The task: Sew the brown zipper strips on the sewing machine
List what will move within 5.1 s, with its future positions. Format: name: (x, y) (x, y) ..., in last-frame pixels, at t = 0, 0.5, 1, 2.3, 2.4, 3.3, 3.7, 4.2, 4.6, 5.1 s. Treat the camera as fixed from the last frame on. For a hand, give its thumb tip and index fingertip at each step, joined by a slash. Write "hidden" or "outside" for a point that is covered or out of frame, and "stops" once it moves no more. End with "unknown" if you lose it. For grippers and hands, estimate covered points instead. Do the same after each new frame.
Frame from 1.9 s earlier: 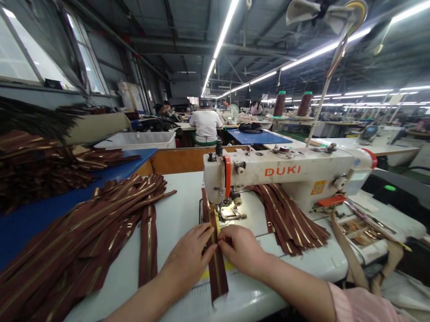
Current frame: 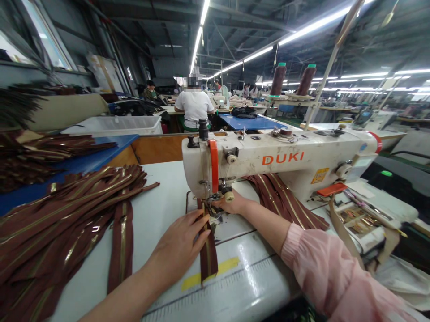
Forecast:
left hand: (206, 230)/(209, 218) (208, 230)/(211, 219) (211, 233)/(212, 219) (211, 236)/(212, 220) (211, 236)/(212, 222) (210, 237)/(212, 222) (211, 279)/(222, 262) (212, 292)/(226, 273) (211, 293)/(226, 276) (213, 289)/(226, 271)

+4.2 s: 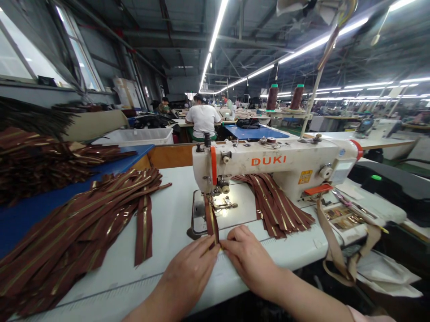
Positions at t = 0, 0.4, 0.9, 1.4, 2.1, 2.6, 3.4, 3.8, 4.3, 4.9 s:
brown zipper strip with gold teeth: (212, 224) (212, 222) (211, 220) (211, 218) (211, 219) (211, 217) (210, 204) (210, 202) (210, 200) (199, 215)
left hand: (211, 259)/(223, 250) (210, 259)/(222, 251) (212, 258)/(223, 248) (210, 259)/(223, 246) (211, 262)/(223, 245) (210, 259)/(221, 243) (213, 230)/(217, 221) (212, 226)/(212, 214) (210, 214)/(211, 209) (195, 238)/(201, 237)
right hand: (226, 249)/(221, 253) (223, 254)/(221, 254) (227, 257)/(221, 256) (216, 226)/(216, 226) (216, 227)/(217, 228) (216, 226)/(218, 229) (216, 218)/(217, 219) (216, 217)/(216, 217) (218, 214)/(220, 218) (219, 214)/(218, 220)

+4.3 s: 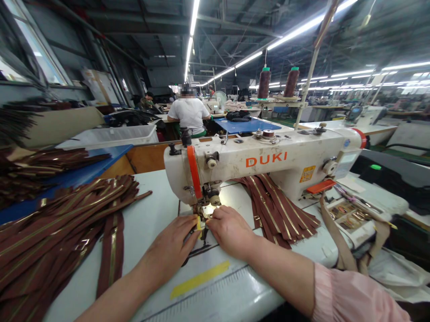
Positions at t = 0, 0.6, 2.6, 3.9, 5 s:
brown zipper strip with gold teeth: (198, 211) (183, 236) (179, 267) outside (111, 319)
left hand: (198, 231)/(201, 222) (178, 270)/(187, 266) (155, 288)/(191, 263) (190, 253)/(197, 256) (186, 259)/(202, 251)
right hand: (209, 228)/(211, 232) (209, 229)/(210, 235) (191, 241)/(197, 242) (206, 242)/(202, 246) (210, 238)/(207, 244)

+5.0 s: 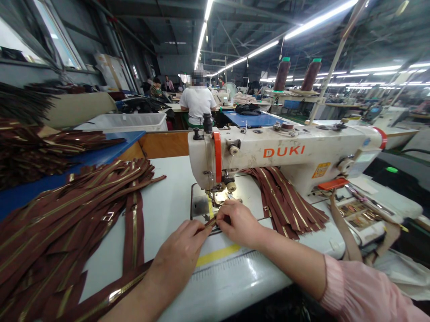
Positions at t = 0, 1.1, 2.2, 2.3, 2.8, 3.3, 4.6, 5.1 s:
brown zipper strip with gold teeth: (138, 277) (207, 282) (216, 267) (216, 267) (215, 268) (213, 266) (215, 262) (216, 258)
left hand: (200, 236)/(214, 231) (205, 242)/(220, 240) (209, 225)/(217, 217) (209, 224)/(217, 216) (208, 229)/(218, 218) (207, 233)/(220, 220) (210, 222)/(216, 213) (210, 223)/(217, 213)
right hand: (221, 221)/(218, 226) (218, 219)/(215, 222) (219, 221)/(217, 223) (219, 222)/(217, 225) (219, 229)/(220, 231) (219, 230)/(221, 234) (220, 221)/(219, 223) (219, 220)/(219, 222)

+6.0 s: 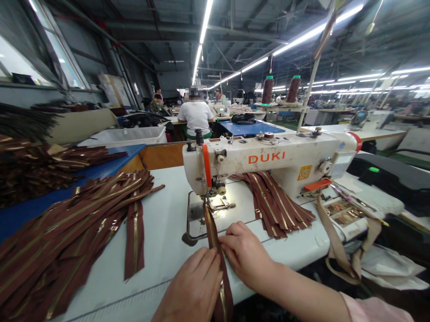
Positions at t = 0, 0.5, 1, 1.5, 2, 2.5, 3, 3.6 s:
brown zipper strip with gold teeth: (218, 264) (215, 245) (214, 247) (218, 263) (219, 263) (218, 261) (216, 255) (209, 247)
left hand: (215, 277)/(227, 265) (219, 274)/(227, 258) (217, 277)/(228, 263) (210, 249)/(221, 242) (211, 249)/(221, 242) (208, 250)/(220, 241) (207, 246)/(218, 237) (206, 228)/(212, 218)
right hand: (224, 245)/(220, 253) (223, 246)/(220, 256) (221, 253)/(221, 257) (228, 250)/(224, 251) (225, 254)/(225, 255) (225, 251)/(222, 253) (222, 248)/(223, 249) (215, 221)/(215, 222)

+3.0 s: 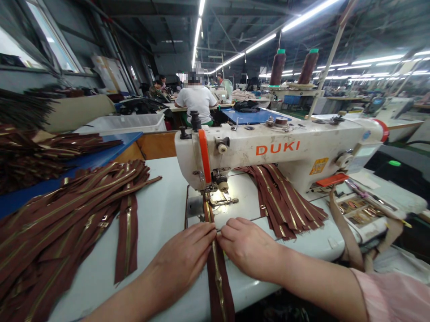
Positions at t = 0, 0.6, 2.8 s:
brown zipper strip with gold teeth: (216, 257) (208, 247) (265, 190)
left hand: (206, 247)/(218, 236) (205, 226)/(212, 215) (174, 236)/(183, 229)
right hand: (222, 250)/(224, 250) (215, 218)/(215, 219) (275, 218)/(268, 217)

